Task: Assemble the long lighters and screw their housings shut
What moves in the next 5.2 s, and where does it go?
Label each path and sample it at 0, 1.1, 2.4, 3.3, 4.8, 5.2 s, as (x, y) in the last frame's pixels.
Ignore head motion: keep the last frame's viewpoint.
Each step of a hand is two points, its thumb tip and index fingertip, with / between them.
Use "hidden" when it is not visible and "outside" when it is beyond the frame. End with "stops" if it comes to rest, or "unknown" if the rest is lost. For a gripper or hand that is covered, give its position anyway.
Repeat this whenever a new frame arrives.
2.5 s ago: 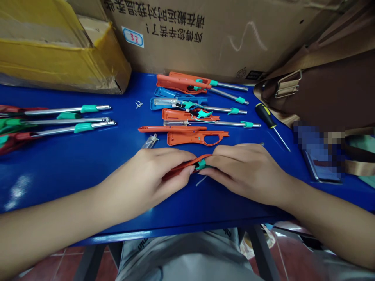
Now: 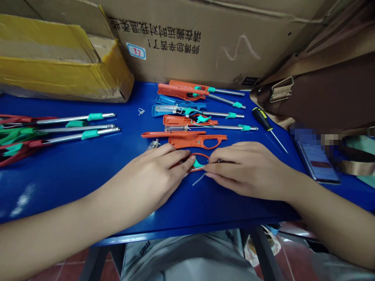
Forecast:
right hand: (211, 175)/(211, 175) (222, 161)/(222, 164) (213, 163)/(212, 165) (212, 172)/(210, 173) (215, 163)/(224, 164) (214, 167)/(225, 165)

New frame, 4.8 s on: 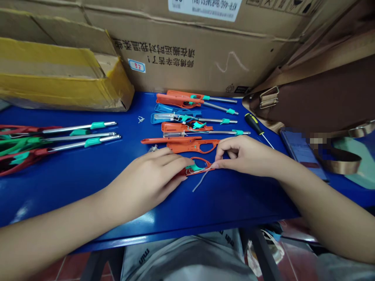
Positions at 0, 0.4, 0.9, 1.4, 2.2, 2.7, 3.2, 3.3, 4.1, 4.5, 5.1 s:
small clear gas tank: (153, 150) (153, 150) (153, 150) (151, 152) (178, 171) (183, 165) (180, 163) stops
left hand: (185, 175)/(195, 168) (185, 176)/(195, 168) (161, 152)/(160, 148) (148, 156)/(136, 160) (188, 172)/(192, 174) (189, 168)/(193, 174) (186, 162)/(188, 173) (187, 161)/(186, 173) (190, 167)/(195, 166) (189, 164)/(194, 168) (189, 165)/(195, 171)
right hand: (210, 166)/(219, 166) (210, 170)/(219, 168) (213, 168)/(209, 167) (209, 173)/(208, 178) (201, 170)/(202, 167) (199, 170)/(201, 173) (200, 170)/(202, 170) (200, 171)/(201, 170) (201, 168)/(203, 172) (203, 168)/(205, 173) (201, 170)/(204, 176)

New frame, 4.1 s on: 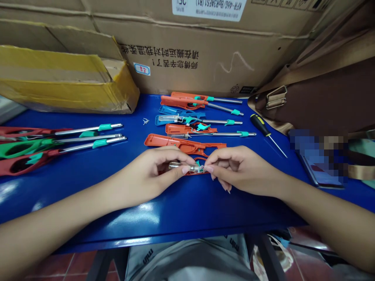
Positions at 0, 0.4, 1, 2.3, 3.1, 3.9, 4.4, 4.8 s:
small clear gas tank: (182, 166) (182, 166) (182, 166) (185, 170) (188, 172) (185, 168) stops
left hand: (194, 170)/(199, 168) (192, 167)/(198, 171) (192, 167)/(199, 174) (192, 169)/(196, 178) (194, 170)/(195, 181) (193, 166)/(193, 178) stops

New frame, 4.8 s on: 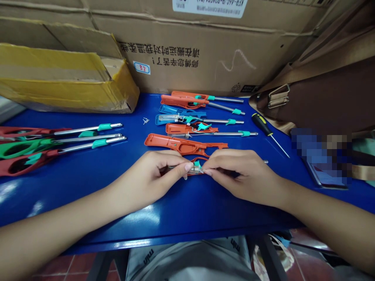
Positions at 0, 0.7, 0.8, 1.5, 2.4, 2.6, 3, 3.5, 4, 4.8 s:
small clear gas tank: (186, 169) (178, 170) (176, 171) (175, 172) (177, 173) (177, 173) hidden hidden hidden hidden
left hand: (194, 167)/(196, 178) (184, 172)/(190, 171) (182, 173)/(188, 173) (176, 173)/(180, 173) (180, 175)/(180, 176) (179, 175)/(181, 173) (186, 178)/(198, 175) (186, 177)/(199, 175) (190, 181)/(197, 174) (185, 180)/(198, 174)
right hand: (208, 172)/(203, 177) (210, 166)/(204, 164) (211, 166)/(204, 164) (210, 165)/(203, 163) (208, 172)/(206, 172) (207, 172)/(207, 172) (209, 170)/(207, 173) (211, 170)/(206, 173) (212, 169)/(207, 173) (215, 168)/(213, 173)

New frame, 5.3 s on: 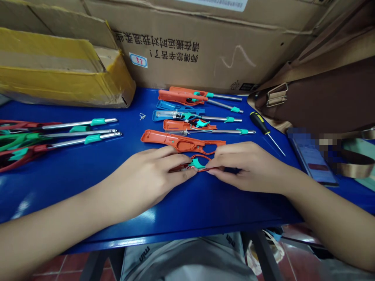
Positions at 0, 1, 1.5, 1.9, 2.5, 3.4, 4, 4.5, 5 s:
orange housing half: (178, 141) (178, 141) (179, 139) (178, 132) (190, 162) (188, 168) (190, 168) (192, 160) (193, 159)
left hand: (180, 178)/(197, 171) (185, 177)/(200, 172) (158, 148)/(163, 145) (155, 138)/(158, 139) (181, 179)/(176, 171) (173, 179)/(176, 170) (177, 180)/(175, 173) (182, 169)/(182, 160) (187, 168)/(183, 166)
right hand: (213, 171)/(207, 174) (217, 162)/(210, 164) (214, 155)/(213, 155) (216, 150)/(218, 151) (213, 162)/(203, 143) (202, 174)/(195, 162) (204, 177)/(198, 163) (208, 168)/(204, 161) (208, 165)/(211, 163)

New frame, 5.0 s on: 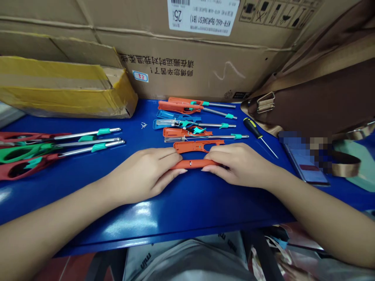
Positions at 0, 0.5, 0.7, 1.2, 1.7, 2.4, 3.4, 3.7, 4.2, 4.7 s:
orange long lighter with metal tube: (196, 164) (199, 165) (199, 163) (198, 169) (191, 145) (190, 148) (193, 158) (206, 171) (205, 174) (208, 172)
orange housing half: (191, 163) (192, 163) (192, 161) (192, 168) (181, 143) (183, 149) (187, 157) (199, 170) stops
black and yellow screwdriver: (257, 133) (257, 133) (257, 133) (257, 133) (257, 133) (257, 133) (257, 133) (257, 133) (257, 129) (209, 102)
left hand: (184, 171)/(181, 170) (187, 152)/(186, 165) (187, 154)/(191, 159) (186, 176)/(196, 167) (168, 150)/(176, 144) (182, 153)/(184, 148) (179, 161)/(186, 156) (185, 177)/(196, 167) (177, 179)/(185, 169) (181, 183)/(183, 171)
right hand: (204, 168)/(207, 166) (204, 180)/(198, 161) (205, 177)/(197, 159) (204, 173)/(197, 170) (225, 153)/(222, 144) (216, 152)/(213, 149) (215, 161)/(213, 161) (242, 121)/(241, 116) (249, 127)/(251, 123) (203, 103)/(222, 93)

